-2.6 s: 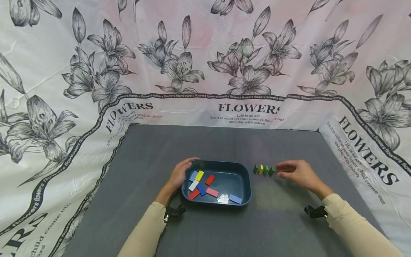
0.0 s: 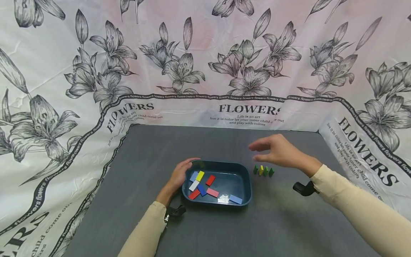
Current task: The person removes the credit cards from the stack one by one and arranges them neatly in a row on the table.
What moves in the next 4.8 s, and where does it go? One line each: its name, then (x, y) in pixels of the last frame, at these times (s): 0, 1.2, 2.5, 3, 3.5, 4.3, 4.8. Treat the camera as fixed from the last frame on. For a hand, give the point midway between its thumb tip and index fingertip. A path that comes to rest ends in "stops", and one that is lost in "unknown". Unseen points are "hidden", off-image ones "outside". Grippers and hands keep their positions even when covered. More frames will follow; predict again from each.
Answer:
right hand: (254, 154) (230, 160) (213, 174) (211, 179) (210, 181) stops

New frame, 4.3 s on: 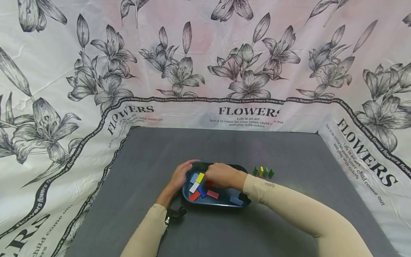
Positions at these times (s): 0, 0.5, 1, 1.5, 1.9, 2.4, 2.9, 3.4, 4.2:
red domino: (209, 183) (209, 184) (209, 184) (209, 183) (210, 178) (215, 167) (227, 158) (244, 154) (269, 150)
right hand: (211, 184) (211, 185) (210, 184) (211, 183) (212, 179) (217, 170) (229, 161) (246, 158) (270, 153)

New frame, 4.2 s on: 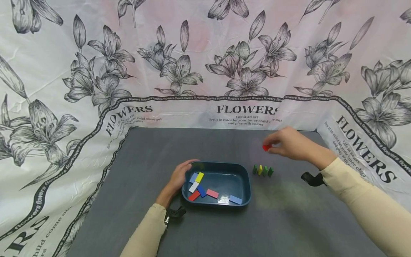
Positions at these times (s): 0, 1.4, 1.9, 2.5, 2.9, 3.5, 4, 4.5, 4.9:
red domino: (266, 147) (281, 147) (284, 152) (283, 159) (281, 163) (277, 167) stops
right hand: (267, 151) (283, 148) (285, 154) (285, 161) (283, 165) (279, 168) stops

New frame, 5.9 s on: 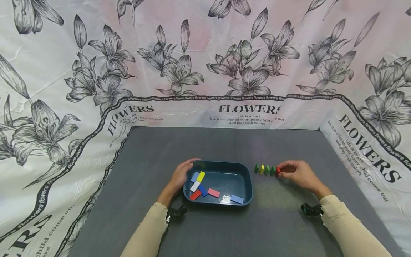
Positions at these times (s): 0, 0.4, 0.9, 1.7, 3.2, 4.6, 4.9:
right hand: (280, 172) (280, 172) (281, 172) (281, 172) (278, 154) (235, 157) (227, 162)

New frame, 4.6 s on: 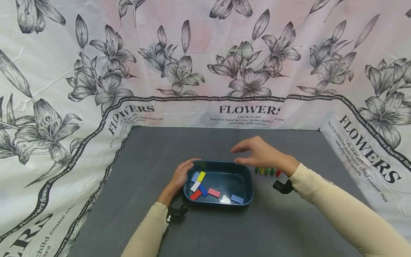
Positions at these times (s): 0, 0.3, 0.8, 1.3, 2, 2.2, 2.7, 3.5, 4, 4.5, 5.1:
pink domino: (215, 193) (215, 193) (215, 193) (215, 193) (211, 192) (210, 192) (209, 192) (210, 192) (212, 186) (220, 170) (242, 158)
right hand: (235, 157) (228, 162) (221, 170) (215, 178) (215, 192) (214, 191) (211, 189) (212, 189) (214, 186) (223, 173) (244, 160)

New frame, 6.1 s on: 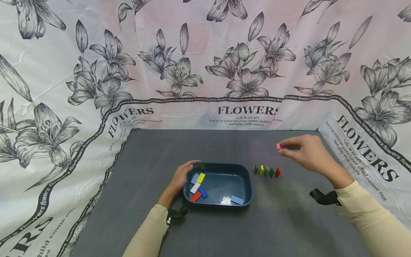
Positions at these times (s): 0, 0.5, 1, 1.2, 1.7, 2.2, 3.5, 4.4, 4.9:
pink domino: (279, 147) (289, 148) (294, 153) (294, 157) (292, 162) (289, 166) (284, 171) stops
right hand: (280, 149) (290, 151) (295, 157) (295, 160) (293, 165) (290, 168) (285, 172) (284, 173) (288, 172)

